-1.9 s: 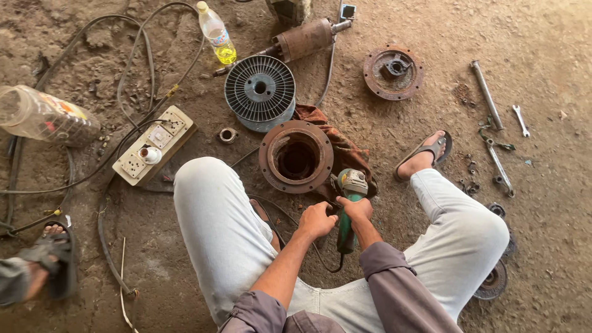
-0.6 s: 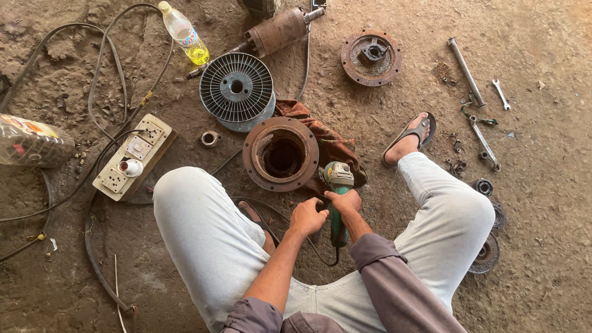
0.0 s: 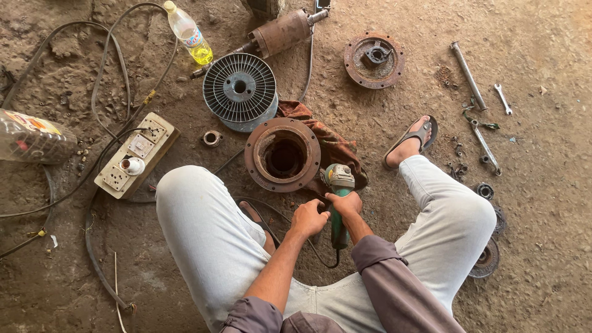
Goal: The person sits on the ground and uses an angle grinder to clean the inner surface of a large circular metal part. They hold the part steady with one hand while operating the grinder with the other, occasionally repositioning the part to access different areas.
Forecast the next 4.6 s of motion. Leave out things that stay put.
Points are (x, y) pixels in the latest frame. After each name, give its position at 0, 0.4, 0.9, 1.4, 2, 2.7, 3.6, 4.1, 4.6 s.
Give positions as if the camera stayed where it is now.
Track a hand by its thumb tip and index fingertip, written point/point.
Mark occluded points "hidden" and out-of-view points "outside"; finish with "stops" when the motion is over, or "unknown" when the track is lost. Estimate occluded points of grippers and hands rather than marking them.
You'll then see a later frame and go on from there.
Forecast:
green angle grinder: (340, 201) (339, 200) (340, 200) (340, 200) (338, 196) (340, 184) (339, 184) (339, 184) (351, 180)
left hand: (328, 214)/(321, 205) (328, 214)/(322, 204) (329, 213)/(321, 205) (328, 213)/(323, 204) (317, 217)/(312, 208) (330, 216)/(318, 201) (343, 217)/(337, 210) (352, 217)/(348, 210) (341, 222)/(330, 196)
right hand: (324, 193)/(338, 198) (325, 193)/(339, 198) (325, 193)/(339, 197) (322, 191)/(341, 197) (323, 192)/(342, 194) (325, 176)/(341, 178) (329, 170)/(337, 176) (336, 164)/(328, 175) (335, 169)/(340, 178)

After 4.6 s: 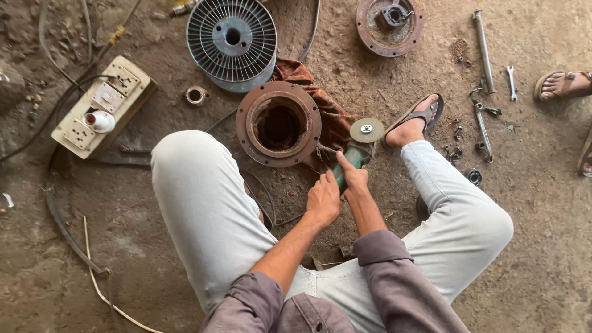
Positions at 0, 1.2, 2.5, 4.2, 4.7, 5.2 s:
green angle grinder: (352, 159) (358, 108) hidden hidden hidden (354, 113)
black power cord: (264, 188) (264, 188) (264, 188) (146, 166) (160, 178) (163, 169)
left hand: (337, 202)/(327, 174) (345, 196)/(332, 181) (328, 115)/(331, 94) (43, 176)/(37, 181) (89, 253)/(79, 267) (134, 167)/(126, 157)
right hand: (337, 147)/(340, 156) (350, 105)/(352, 111) (389, 117)/(393, 112) unknown

